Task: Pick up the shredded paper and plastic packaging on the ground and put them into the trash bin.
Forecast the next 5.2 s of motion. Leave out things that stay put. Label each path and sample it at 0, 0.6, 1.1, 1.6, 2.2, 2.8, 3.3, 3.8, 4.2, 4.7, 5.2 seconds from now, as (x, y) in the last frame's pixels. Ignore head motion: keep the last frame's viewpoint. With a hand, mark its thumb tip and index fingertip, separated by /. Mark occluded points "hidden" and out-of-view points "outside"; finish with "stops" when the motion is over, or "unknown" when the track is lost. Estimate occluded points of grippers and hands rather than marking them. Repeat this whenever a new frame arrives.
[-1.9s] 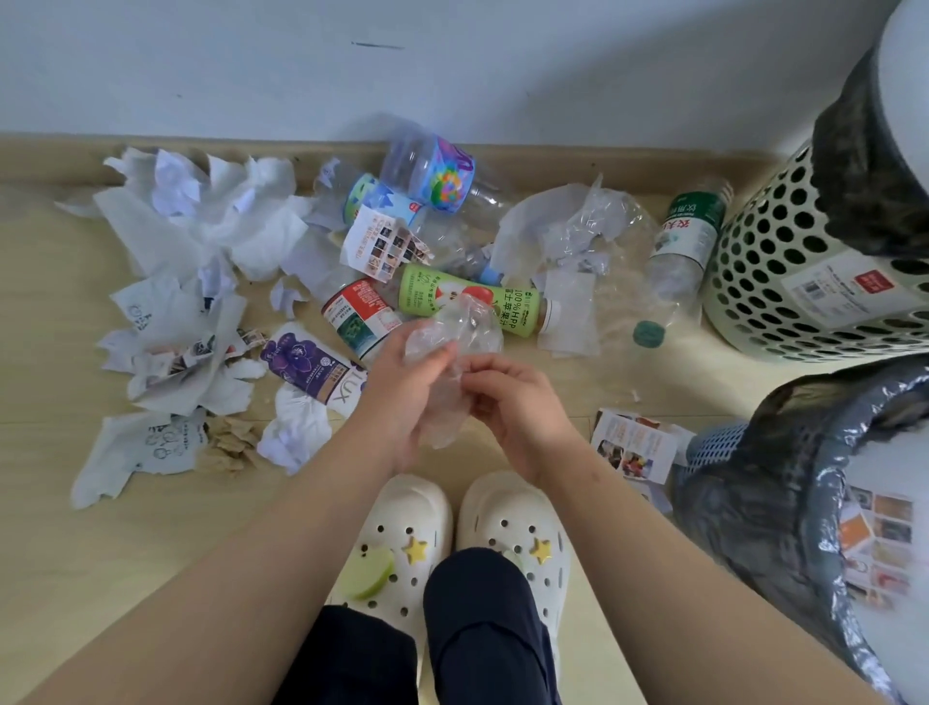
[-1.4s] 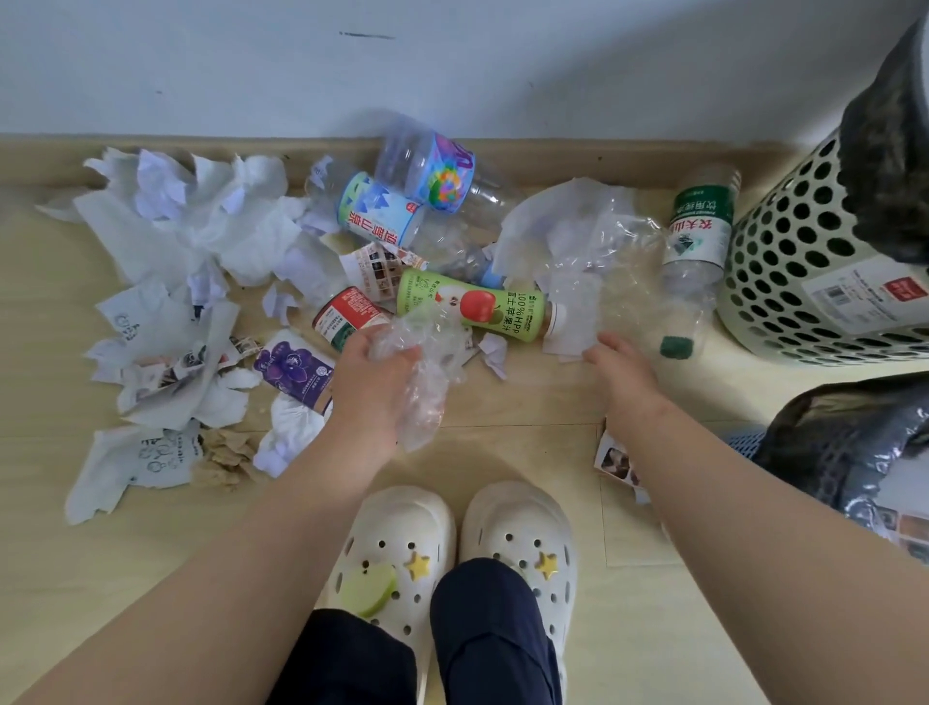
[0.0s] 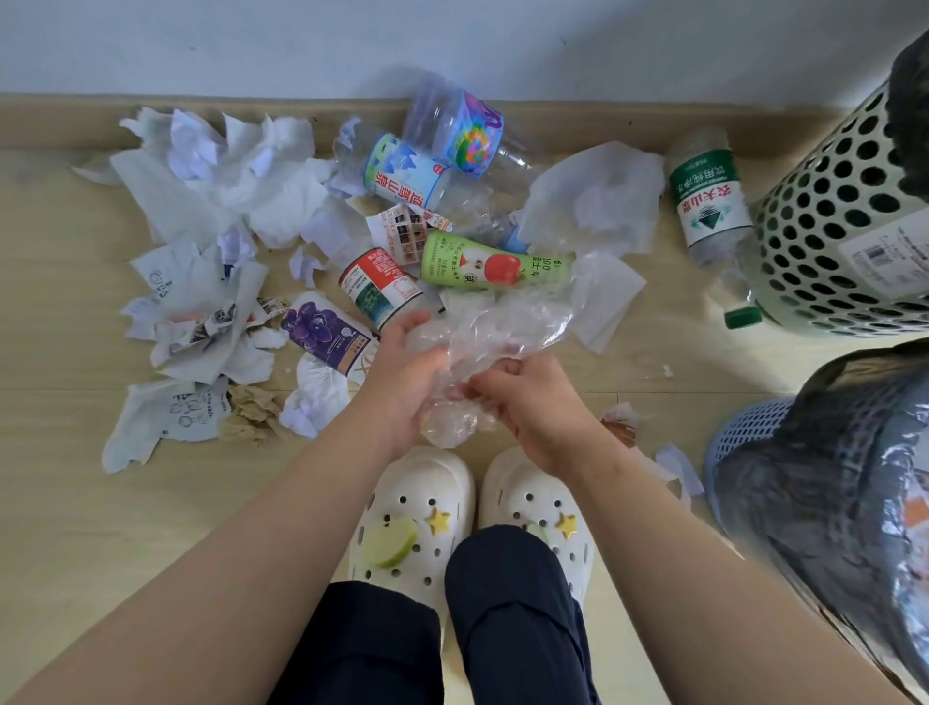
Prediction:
crumpled clear plastic wrap: (457, 363) (456, 338) (546, 318) (927, 376) (825, 456) outside outside hidden hidden hidden hidden
clear plastic film: (525, 313) (496, 315) (604, 297) outside hidden hidden hidden hidden hidden hidden hidden
frosted plastic bag: (592, 201) (592, 201) (592, 201) (592, 201) (592, 201) (592, 201) (592, 201) (584, 184) (444, 298) (439, 331) (454, 341)
left hand: (464, 346)/(439, 312) (454, 314)/(412, 272) (585, 266)/(566, 252) outside (922, 473)/(886, 437) (779, 248)/(802, 245) (496, 257)/(525, 251) (418, 240)/(433, 235) (403, 237)/(416, 238) (400, 292)/(409, 270) (286, 247)/(232, 219)
right hand: (460, 387)/(471, 370) (474, 330)/(506, 272) (580, 325)/(615, 297) outside (851, 499)/(882, 436) outside (577, 256)/(578, 213) (519, 180)/(517, 181) (438, 244)/(461, 268) (436, 309)/(439, 290) (452, 329)/(458, 306)

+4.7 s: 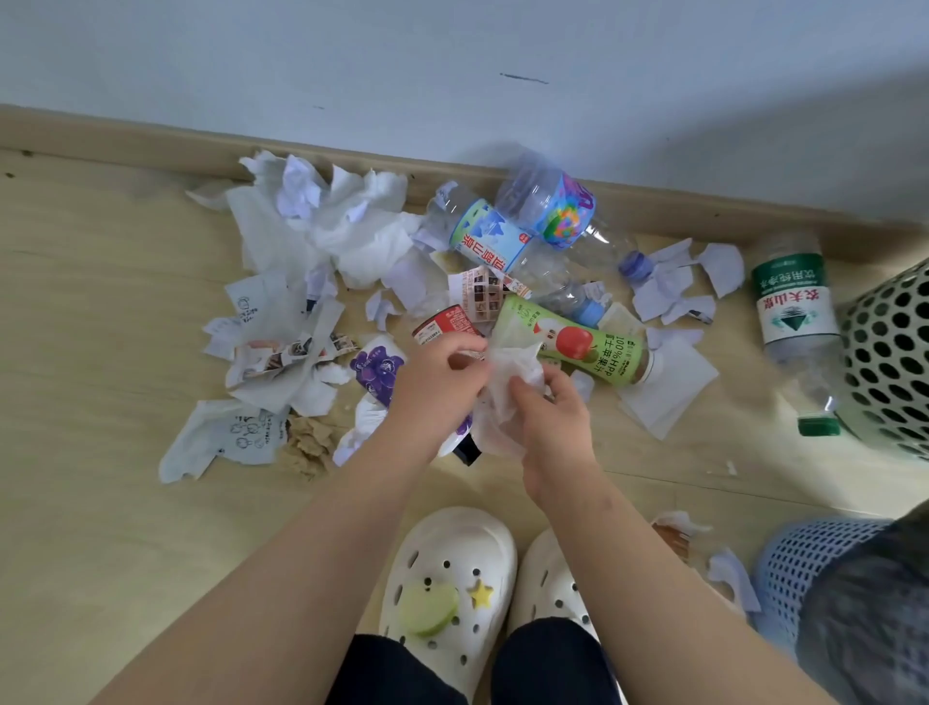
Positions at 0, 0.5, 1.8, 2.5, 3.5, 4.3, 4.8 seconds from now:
frosted plastic bag: (505, 395) (515, 406) (552, 440) (571, 444) (657, 501) (690, 507) (613, 477)
printed snack wrapper: (674, 538) (674, 538) (674, 538) (674, 538) (674, 538) (674, 538) (614, 507)
purple and white LUX bottle: (389, 381) (389, 381) (389, 381) (389, 381) (473, 476) (461, 446) (463, 445)
clear bottle with red cap and label: (446, 331) (446, 331) (446, 331) (471, 357) (424, 330) stops
large white tissue sheet: (319, 221) (318, 224) (311, 243) stops
bunch of white paper and printed wrappers: (283, 346) (283, 346) (324, 386) (321, 403) stops
left hand: (479, 357)/(489, 335) (366, 290)/(320, 257) (391, 401)/(379, 363) (450, 384)/(462, 327) (479, 532)/(498, 474) (489, 496)/(503, 471) (502, 500)/(513, 462)
right hand: (510, 378)/(514, 358) (521, 397)/(527, 374) (573, 431)/(578, 419) (599, 438)/(618, 440) (684, 499)/(693, 497) (716, 533)/(719, 513) (627, 492)/(625, 488)

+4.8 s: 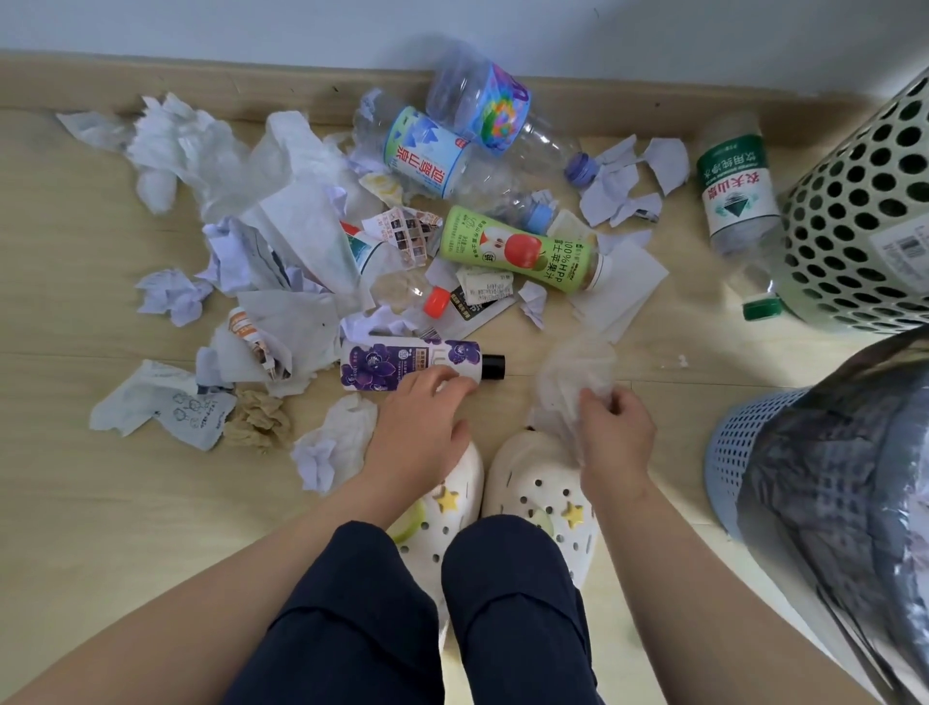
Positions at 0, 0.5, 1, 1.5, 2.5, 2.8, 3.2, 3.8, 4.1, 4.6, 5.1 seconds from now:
frosted plastic bag: (573, 385) (559, 337) outside outside outside outside stops
printed snack wrapper: (571, 406) (513, 384) (768, 308) outside (912, 536) stops
folded white paper scrap: (702, 649) (702, 649) (702, 649) (702, 649) (702, 649) (699, 641) (695, 629) (615, 458) (519, 404) (470, 423) (489, 345)
crumpled white tissue: (348, 429) (348, 429) (348, 429) (348, 429) (348, 429) (348, 429) (348, 429) (353, 437) (355, 441) (369, 433) (444, 344)
left hand: (462, 412)/(471, 376) (531, 359)/(515, 317) (750, 263)/(791, 168) outside outside (688, 574)/(684, 551) (586, 495)/(585, 481) (495, 392)/(502, 383) (342, 403)/(349, 389) (349, 448)/(360, 434) (427, 365)/(432, 327)
right hand: (582, 390)/(580, 387) (576, 355)/(575, 350) outside outside outside outside (707, 666)/(700, 618) (628, 461)/(615, 462) (522, 398)/(513, 404) (470, 412)/(462, 420) (464, 350)/(463, 345)

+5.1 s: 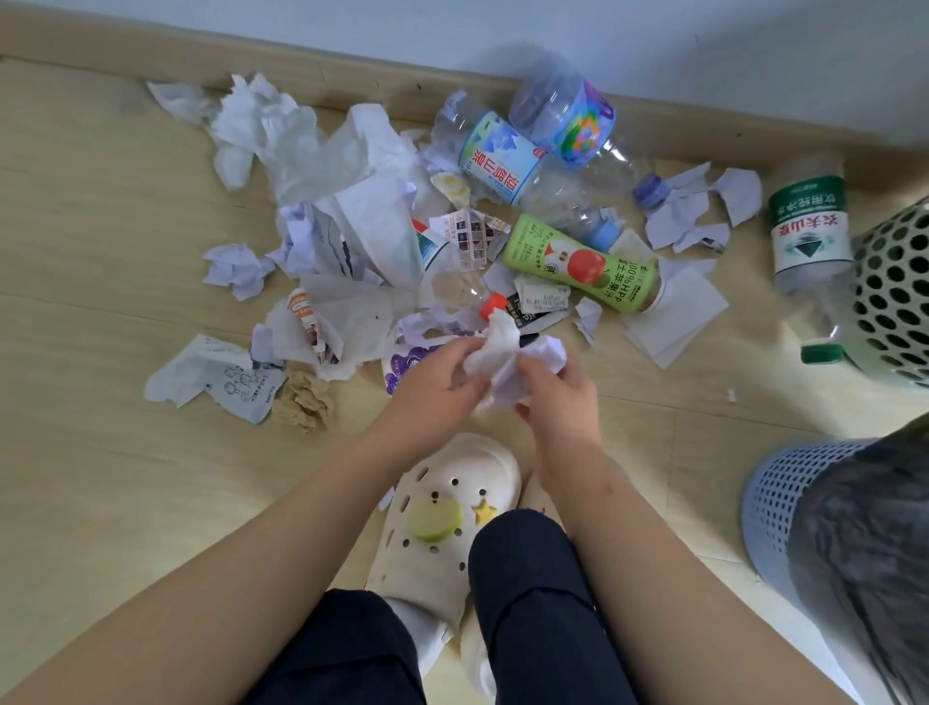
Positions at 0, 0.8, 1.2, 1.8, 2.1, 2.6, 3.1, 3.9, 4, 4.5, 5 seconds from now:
folded white paper scrap: (543, 356) (579, 388) (590, 364) (557, 347) (572, 348) (608, 345) (833, 411) outside outside outside hidden
crumpled white tissue: (496, 349) (547, 411) stops
crumpled lavender-white paper scrap: (386, 499) (389, 478) (441, 377) (452, 333) (447, 329) (548, 305) (817, 387) outside outside outside hidden
small white paper scrap: (586, 318) (586, 318) (586, 318) (574, 324) (585, 328) (614, 337) (817, 398) hidden hidden hidden hidden
left hand: (485, 369)/(492, 331) (388, 467)/(401, 446) (434, 361)/(433, 361) (434, 334)/(430, 336) (419, 325)/(427, 317) (528, 305)/(533, 290) (796, 381)/(847, 376) outside outside outside (460, 325)/(472, 317)
right hand: (522, 359)/(520, 354) (576, 391)/(572, 399) (587, 372)/(585, 358) (561, 341)/(556, 347) (577, 342)/(566, 354) (601, 339)/(602, 319) (797, 397)/(798, 366) outside outside outside (606, 347)/(601, 322)

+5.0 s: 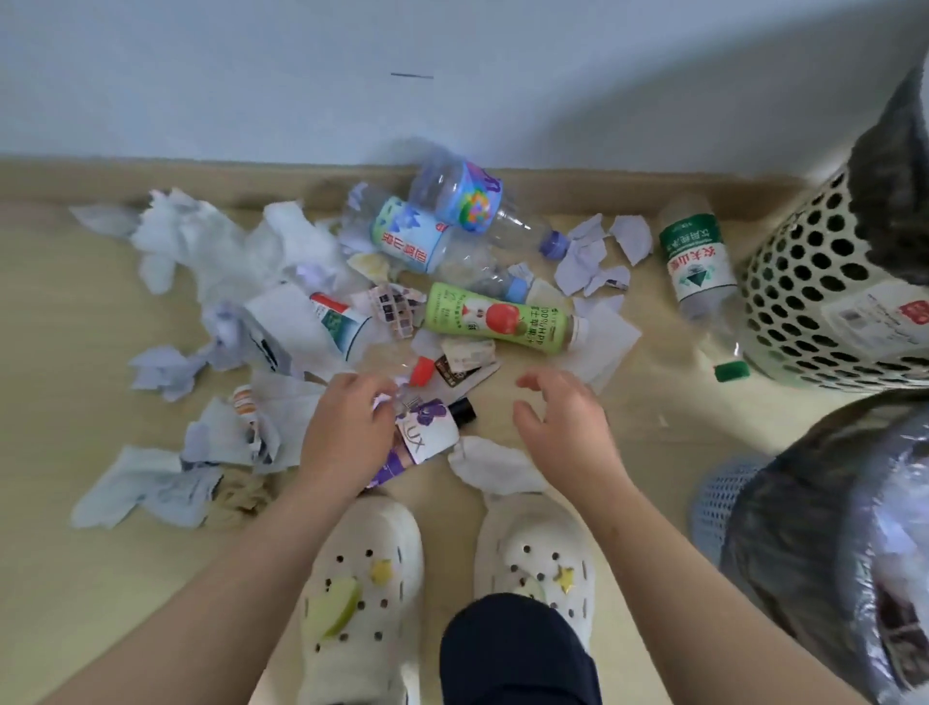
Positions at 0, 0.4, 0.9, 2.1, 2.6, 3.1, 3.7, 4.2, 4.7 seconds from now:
crumpled white tissue: (493, 465) (493, 465) (493, 465) (493, 465) (478, 465) (479, 412) (455, 322) (492, 276) (495, 329)
green apple juice bottle: (501, 318) (501, 318) (501, 318) (501, 318) (501, 318) (501, 318) (501, 318) (501, 318) (489, 361)
small barcode tag: (469, 353) hidden hidden (469, 357) (423, 399) (428, 389) (452, 336) hidden hidden
twisted white paper strip: (397, 392) (400, 389) (400, 393) (440, 342) (407, 387) (413, 376) (442, 327) (486, 281) (489, 334)
torn white paper pieces: (581, 262) (581, 262) (581, 262) (581, 262) (581, 262) (581, 262) (581, 262) (579, 264) (553, 356)
left hand: (384, 398)/(397, 386) (397, 397)/(402, 376) (383, 387)/(388, 376) (448, 339)/(448, 338) (396, 396)/(410, 379) (403, 381)/(417, 375) (459, 327)/(452, 310) (487, 280)/(489, 282) (490, 331)/(495, 332)
right hand: (523, 399)/(518, 374) (468, 383)/(446, 343) (489, 391)/(468, 368) (470, 359)/(468, 341) (495, 466)/(491, 416) (491, 394)/(495, 395) (474, 351)/(464, 332) (578, 286)/(577, 246) (568, 354)/(554, 346)

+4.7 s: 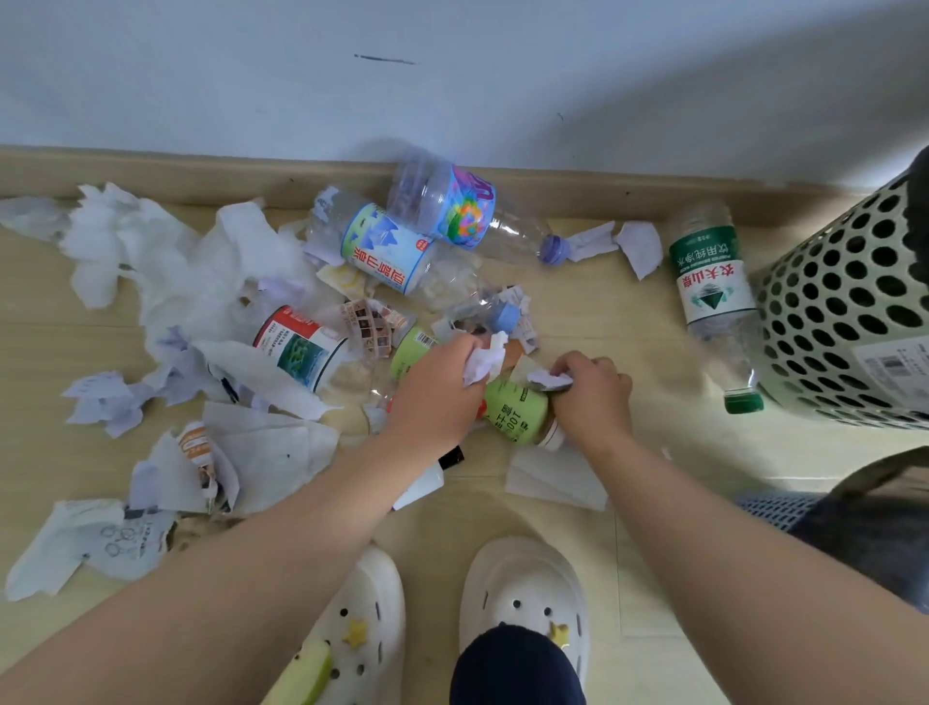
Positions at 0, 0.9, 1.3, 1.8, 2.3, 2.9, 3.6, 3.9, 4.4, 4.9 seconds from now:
crumpled white tissue: (486, 359) (642, 487) outside outside outside outside outside outside hidden hidden
green apple juice bottle: (479, 392) (466, 407) stops
twisted white paper strip: (479, 363) (633, 497) outside hidden hidden hidden hidden hidden hidden hidden
torn white paper pieces: (549, 379) (726, 507) outside outside outside outside outside outside hidden hidden
creased white paper scrap: hidden hidden (585, 453) (585, 453) (585, 453) (585, 453) (585, 453) (567, 435) (563, 411) (527, 365)
left hand: (481, 363)/(486, 364) (672, 511)/(666, 490) outside outside outside/(884, 675) outside (636, 463)/(648, 422) (505, 402)/(517, 385) (531, 378)/(543, 361) (525, 303)/(515, 283)
right hand: (566, 382)/(551, 369) (657, 525)/(649, 531) outside outside outside/(904, 654) outside/(884, 641) (749, 554)/(705, 487) (610, 443)/(599, 422) (568, 423)/(569, 377) (551, 340)/(536, 313)

